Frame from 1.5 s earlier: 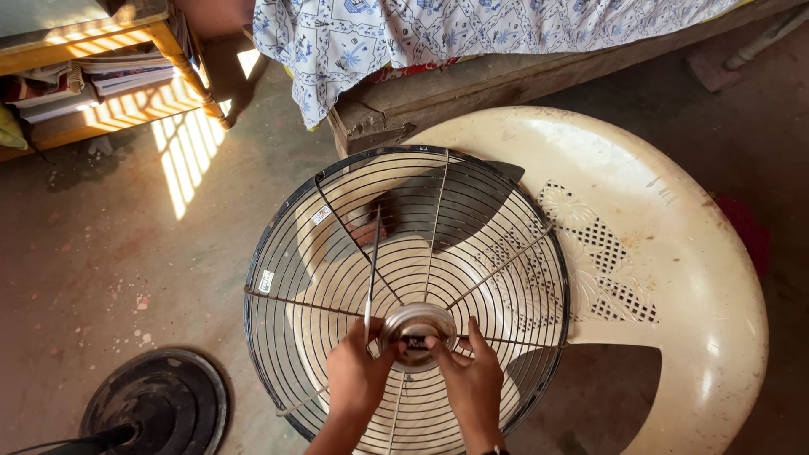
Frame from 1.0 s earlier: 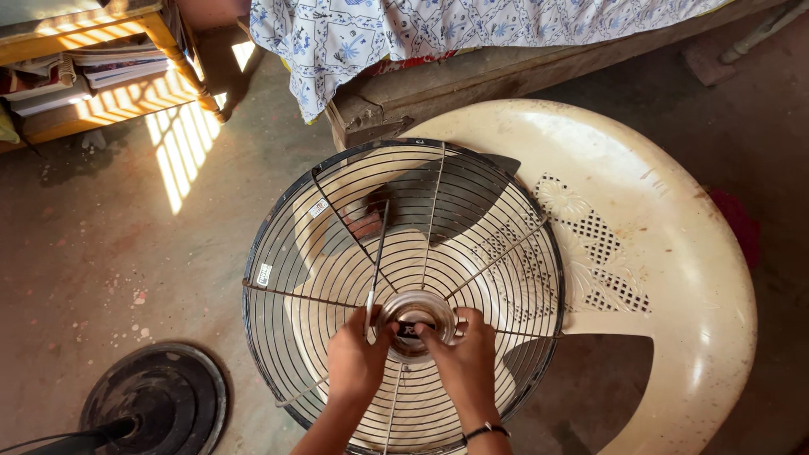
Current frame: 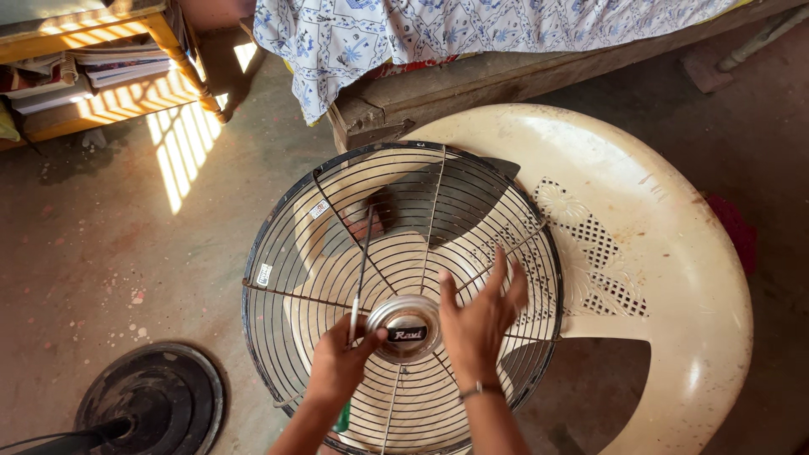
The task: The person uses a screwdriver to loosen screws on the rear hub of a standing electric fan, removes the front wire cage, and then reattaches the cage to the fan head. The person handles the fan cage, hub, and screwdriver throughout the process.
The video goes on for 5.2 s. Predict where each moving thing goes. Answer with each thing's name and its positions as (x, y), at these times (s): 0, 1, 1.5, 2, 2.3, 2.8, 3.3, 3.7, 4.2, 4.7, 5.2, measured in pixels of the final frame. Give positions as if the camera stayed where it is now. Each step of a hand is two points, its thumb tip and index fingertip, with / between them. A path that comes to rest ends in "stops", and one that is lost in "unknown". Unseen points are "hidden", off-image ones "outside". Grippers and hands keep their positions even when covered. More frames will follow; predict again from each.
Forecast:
round wire fan cage: (403, 303) (417, 285) (430, 223) (442, 232) (447, 219) (444, 224) (450, 220) (443, 223) (444, 234) (446, 258) (443, 268)
green-handled screwdriver: (355, 316) (334, 289) (369, 307) (378, 308) (385, 298) (363, 345) (403, 378) (371, 341) (362, 309) stops
round silver fan hub cap: (406, 329) (399, 318) (419, 325) (423, 312) (432, 318) (450, 316) (451, 305) (452, 313) (445, 322) (422, 335) (419, 334)
left hand: (385, 330)/(377, 333) (366, 319)/(363, 314) (389, 341)/(389, 333) (408, 332)/(404, 326) (415, 328)/(412, 325) (391, 363)/(377, 350) (384, 393)/(385, 380) (410, 317)/(411, 305) (379, 270)/(425, 275) (379, 293)/(420, 292) (374, 302)/(414, 295)
right hand: (435, 274)/(500, 249) (420, 253)/(452, 222) (449, 244)/(478, 229) (478, 275)/(500, 250) (434, 332)/(457, 291) (467, 336)/(466, 318) (470, 326)/(471, 308) (461, 328)/(465, 312) (462, 348)/(460, 326) (436, 360)/(435, 338) (424, 350)/(450, 334)

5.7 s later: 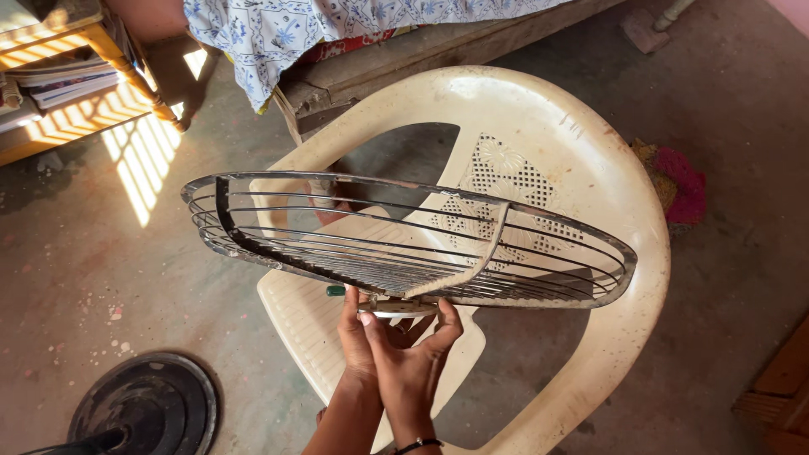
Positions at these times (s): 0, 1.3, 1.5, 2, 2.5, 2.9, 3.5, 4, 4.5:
round wire fan cage: (407, 248) (428, 278) (418, 280) (407, 315) (387, 352) (373, 364) (370, 364) (383, 362) (383, 359)
round silver fan hub cap: (398, 307) (410, 324) (407, 325) (396, 335) (387, 344) (380, 358) (376, 358) (381, 362) (383, 360)
left hand: (346, 286)/(381, 276) (357, 300)/(386, 293) (352, 306)/(384, 298) (356, 324)/(393, 323) (336, 340)/(373, 343) (329, 344)/(373, 346) (340, 351)/(369, 347) (303, 360)/(340, 361) (365, 366)/(345, 367)
right hand: (365, 320)/(438, 302) (384, 330)/(457, 314) (381, 331)/(450, 312) (378, 348)/(431, 330) (362, 379)/(440, 348) (373, 403)/(430, 369) (418, 340)/(433, 349) (393, 352)/(414, 341) (395, 349)/(412, 343)

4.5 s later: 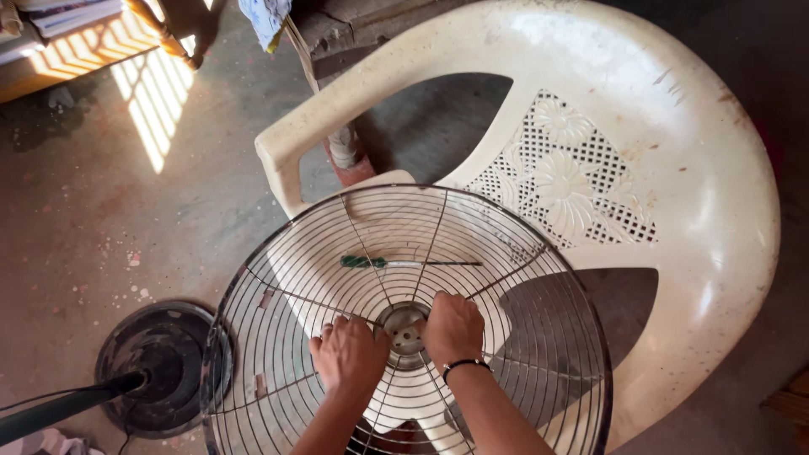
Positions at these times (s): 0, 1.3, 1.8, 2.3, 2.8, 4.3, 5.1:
round wire fan cage: (406, 332) (410, 314) (412, 307) (408, 310) (409, 317) (415, 316) (419, 312)
round silver fan hub cap: (406, 334) (416, 307) (420, 301) (408, 307) (407, 316) (399, 314) (403, 306)
left hand: (386, 339)/(365, 337) (392, 348)/(394, 315) (404, 321)/(395, 296) (393, 325)/(381, 316) (376, 315)/(378, 314) (384, 317)/(377, 322) (387, 318)/(387, 317)
right hand: (419, 324)/(437, 319) (425, 318)/(440, 304) (423, 316)/(438, 304) (417, 313)/(432, 312) (421, 316)/(432, 322) (399, 321)/(394, 322) (399, 318)/(393, 321)

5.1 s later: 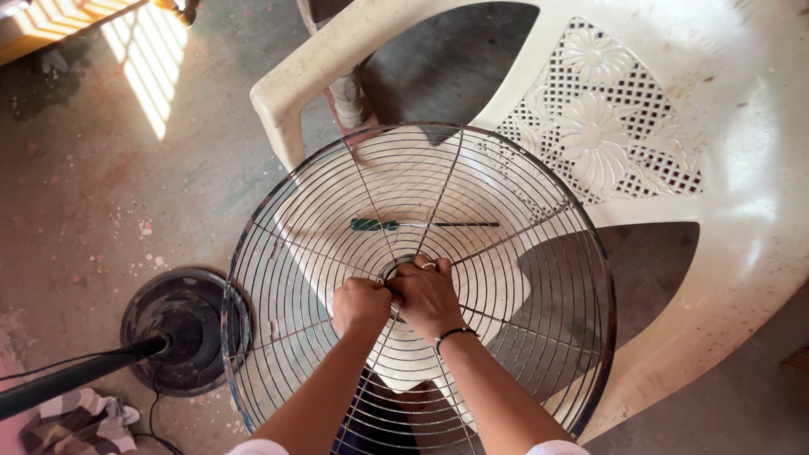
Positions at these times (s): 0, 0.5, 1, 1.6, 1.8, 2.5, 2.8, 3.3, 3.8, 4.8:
round wire fan cage: (415, 286) (419, 287) (422, 287) (414, 291) (414, 288) (370, 207) (368, 194) (366, 214) (367, 216) (371, 223)
round silver fan hub cap: (398, 281) (399, 287) (399, 286) (394, 292) (394, 292) (370, 227) (371, 200) (380, 211) (382, 213) (391, 227)
left hand: (381, 293)/(382, 292) (392, 299)/(350, 268) (389, 302)/(354, 268) (373, 289)/(307, 255) (359, 290)/(299, 261) (317, 238)/(235, 199) (327, 207)/(253, 169) (372, 244)/(360, 224) (371, 237)/(365, 221) (374, 233)/(370, 236)
right hand: (395, 293)/(388, 296) (395, 296)/(396, 299) (398, 298)/(396, 296) (394, 300)/(394, 298) (395, 301)/(395, 297) (372, 254)/(367, 234) (367, 221)/(364, 208) (374, 236)/(372, 222) (370, 237)/(372, 222) (401, 235)/(430, 211)

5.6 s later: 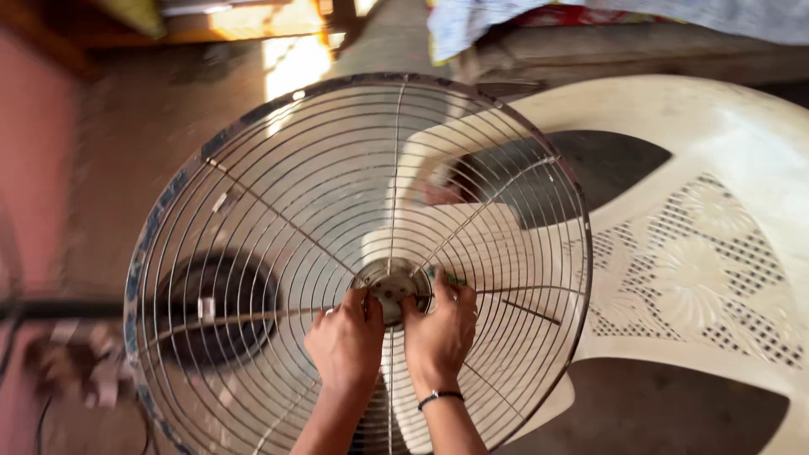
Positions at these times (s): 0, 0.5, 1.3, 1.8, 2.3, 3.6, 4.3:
round wire fan cage: (369, 278) (279, 384) outside outside outside outside (353, 454)
round silver fan hub cap: (392, 291) (312, 388) outside outside outside outside outside
left hand: (372, 293)/(366, 296) (287, 403)/(278, 412) outside outside outside outside outside/(331, 442)
right hand: (406, 300)/(441, 269) (333, 385)/(359, 338) (340, 453)/(347, 407) outside outside/(346, 442) outside/(342, 452) outside/(332, 446)

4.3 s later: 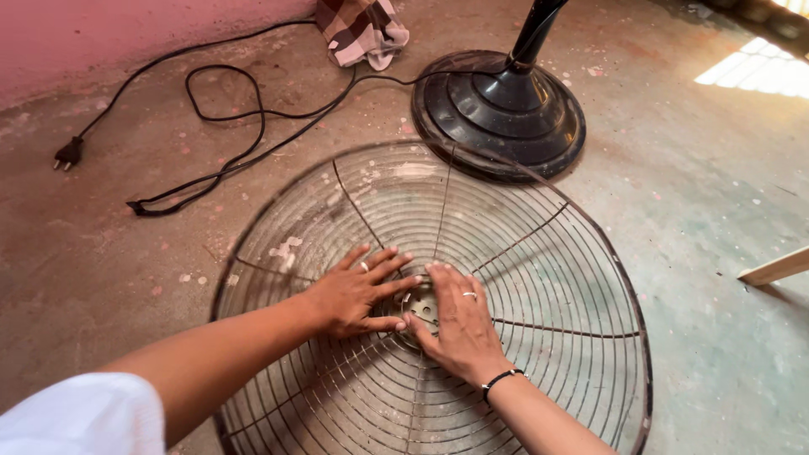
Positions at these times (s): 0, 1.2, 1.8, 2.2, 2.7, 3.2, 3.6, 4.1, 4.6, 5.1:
round wire fan cage: (427, 310) (424, 305) (436, 308) (427, 303) (422, 303) (437, 284) (435, 297) (434, 295) (462, 274) (525, 129)
round silver fan hub cap: (422, 310) (429, 305) (439, 308) (430, 303) (426, 303) (439, 288) (437, 302) (439, 297) (466, 270) hidden
left hand: (403, 330)/(418, 275) (408, 320)/(417, 273) (419, 300)/(420, 290) outside/(441, 390) (417, 434)/(444, 368) (409, 355)/(414, 294) (417, 385)/(408, 367) unknown
right hand: (409, 316)/(429, 270) (448, 337)/(460, 284) (461, 315)/(465, 310) (454, 328)/(452, 287) (457, 335)/(455, 289) (466, 357)/(457, 307) (473, 313)/(479, 309) (505, 308)/(500, 293) (506, 267)/(501, 256) outside/(604, 0)

